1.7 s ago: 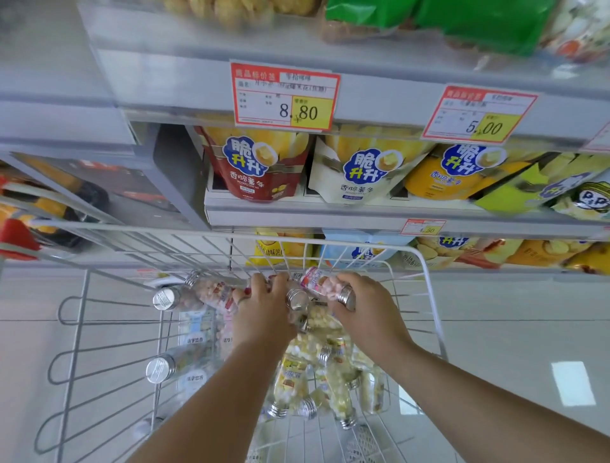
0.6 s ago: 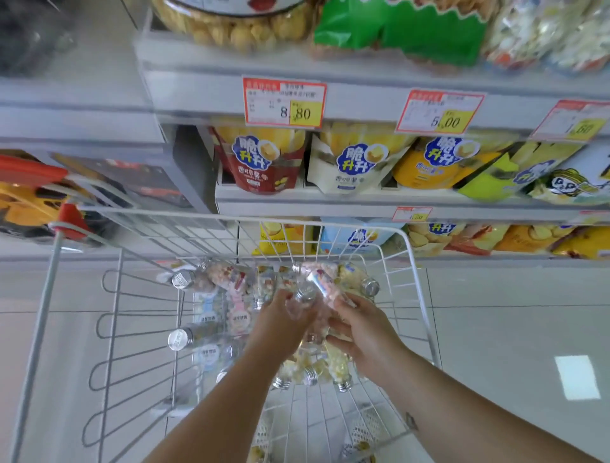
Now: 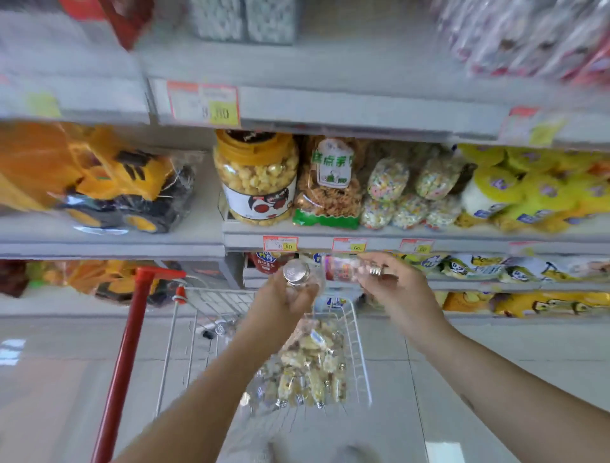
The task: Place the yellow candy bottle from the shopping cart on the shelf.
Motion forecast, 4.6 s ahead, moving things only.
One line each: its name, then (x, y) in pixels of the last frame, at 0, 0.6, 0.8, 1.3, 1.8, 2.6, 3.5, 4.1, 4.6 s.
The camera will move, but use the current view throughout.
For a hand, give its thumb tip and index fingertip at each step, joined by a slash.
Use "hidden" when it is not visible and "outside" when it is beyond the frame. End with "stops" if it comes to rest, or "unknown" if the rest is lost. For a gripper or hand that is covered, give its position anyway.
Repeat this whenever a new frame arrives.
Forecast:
pink candy bottle with silver cap: (349, 268) outside outside outside outside hidden outside stops
pink candy bottle with silver cap: (300, 277) (350, 9) outside outside outside outside outside outside outside
pink candy bottle with silver cap: (309, 306) (325, 177) (337, 85) (363, 52) (363, 57) (361, 71) (374, 27) outside outside
left hand: (312, 284)/(292, 291) (388, 13)/(373, 42) outside outside outside (377, 3)/(351, 10) outside (374, 28)/(363, 14) (369, 50)/(371, 38)
right hand: (355, 274)/(355, 259) outside outside outside outside outside outside outside outside

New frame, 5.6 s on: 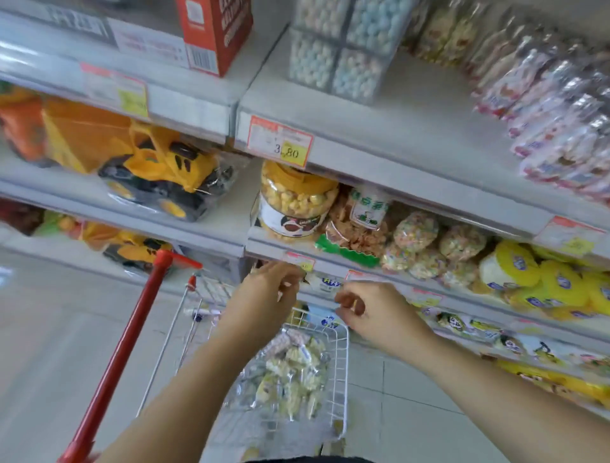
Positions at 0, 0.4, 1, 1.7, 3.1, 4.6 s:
pink candy bottle with silver cap: hidden hidden (277, 341) (275, 334) (502, 116) hidden
pink candy bottle with silver cap: hidden (240, 327) (242, 324) (239, 314) (401, 156) (544, 100)
left hand: (292, 285)/(302, 274) (250, 364)/(249, 350) (255, 325)/(228, 319) (255, 321)/(240, 316) (425, 189)/(391, 153) (440, 200)/(436, 125)
right hand: (337, 312)/(335, 305) (297, 357)/(295, 347) (284, 351)/(273, 337) (274, 334)/(272, 338) (491, 125)/(510, 86) (527, 110)/(542, 87)

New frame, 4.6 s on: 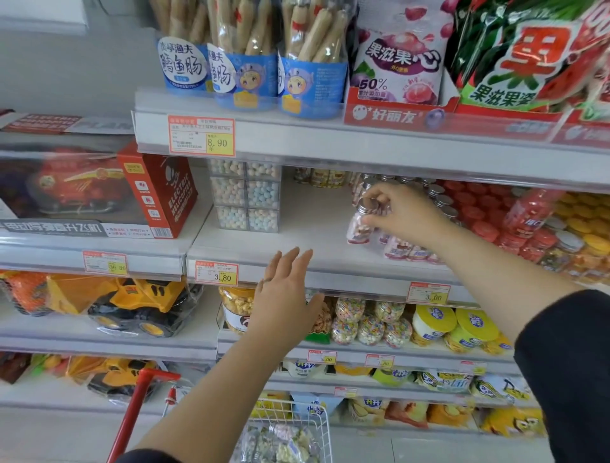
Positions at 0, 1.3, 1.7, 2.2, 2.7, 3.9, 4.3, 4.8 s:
pink candy bottle with silver cap: (362, 222) (362, 235) hidden hidden hidden (368, 224) (368, 224) hidden
pink candy bottle with silver cap: hidden hidden (264, 428) (284, 432) (284, 433) (277, 334) (322, 297) (374, 231)
pink candy bottle with silver cap: (207, 435) (207, 435) (207, 435) (207, 435) (207, 434) (226, 331) (260, 282) (264, 275)
left hand: (322, 292)/(309, 246) (311, 312)/(309, 281) (226, 434)/(226, 416) outside/(217, 456) (213, 450)/(208, 419) (232, 340)/(232, 320) (260, 291)/(259, 264) (266, 283)/(267, 257)
right hand: (363, 224)/(366, 211) (343, 244)/(346, 226) (290, 408)/(295, 413) (286, 448)/(291, 426) (288, 444)/(291, 428) (274, 362)/(276, 344) (310, 295)/(305, 287) (367, 247)/(375, 220)

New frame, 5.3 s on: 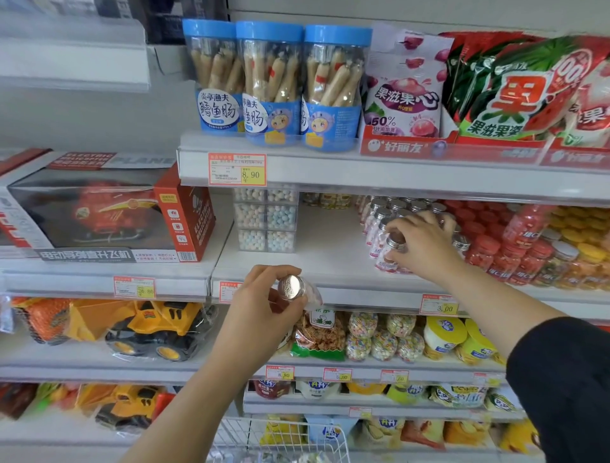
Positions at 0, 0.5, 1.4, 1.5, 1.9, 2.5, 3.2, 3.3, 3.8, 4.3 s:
pink candy bottle with silver cap: (298, 291) (314, 286) (473, 224) (472, 222) (475, 220) (467, 225) (464, 224) (463, 224) (463, 224) (472, 222)
left hand: (302, 298)/(302, 273) (316, 294)/(319, 270) (457, 235)/(462, 212) (456, 229)/(460, 221) (480, 219)/(468, 218) (460, 217)/(450, 222) (456, 227)/(453, 216) (455, 230)/(450, 215) (449, 233)/(448, 214) (409, 290)/(414, 274)
right hand: (385, 254)/(387, 234) (391, 252)/(383, 237) (464, 235)/(464, 222) (466, 230)/(465, 219) (458, 234)/(465, 219) (476, 245)/(465, 218) (471, 249)/(463, 220) (469, 249)/(461, 220) (467, 250)/(462, 220) (454, 306)/(448, 297)

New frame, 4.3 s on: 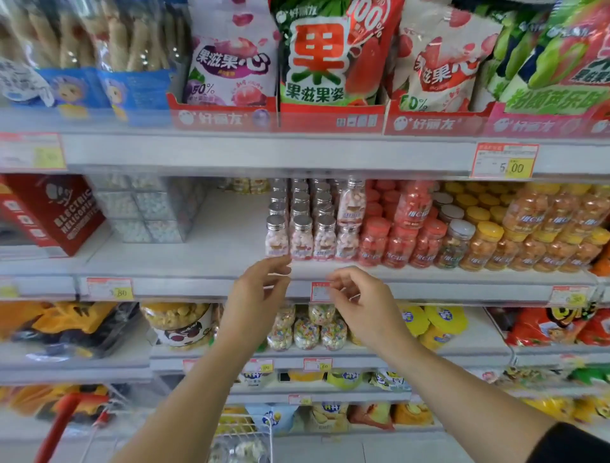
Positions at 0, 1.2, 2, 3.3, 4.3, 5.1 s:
wire shopping cart with red handle: (214, 439) outside outside outside stops
yellow candy bottle with silver cap: hidden (230, 455) (230, 455) (169, 454) (230, 244) (235, 203)
yellow candy bottle with silver cap: hidden hidden hidden outside (141, 294) (172, 263)
yellow candy bottle with silver cap: hidden hidden hidden outside (101, 298) (140, 264)
left hand: (284, 278)/(291, 261) outside outside outside (133, 313)/(125, 297) (171, 266)/(153, 260)
right hand: (332, 293)/(325, 284) outside outside outside (196, 234)/(225, 226) (227, 238)/(225, 225)

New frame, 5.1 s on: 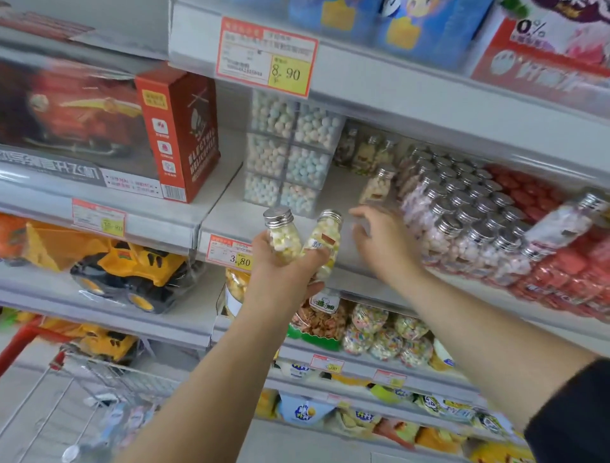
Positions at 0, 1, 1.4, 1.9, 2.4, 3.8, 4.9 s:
yellow candy bottle with silver cap: (377, 186) (379, 173) (384, 170) stops
yellow candy bottle with silver cap: (322, 244) (350, 215) (374, 209) (371, 203) stops
yellow candy bottle with silver cap: (284, 236) (317, 207) (362, 197) (356, 200) (356, 200) (357, 201) (345, 197)
left hand: (327, 249)/(294, 233) (362, 224)/(326, 196) (384, 222)/(356, 180) (383, 221)/(356, 182) (382, 224)/(355, 183) (384, 224)/(353, 184) (376, 225)/(347, 181)
right hand: (358, 224)/(353, 208) (383, 160)/(378, 155) (387, 140)/(404, 149) (380, 150)/(398, 148) (389, 139)/(400, 138) (388, 131)/(384, 134) (371, 157)/(381, 166)

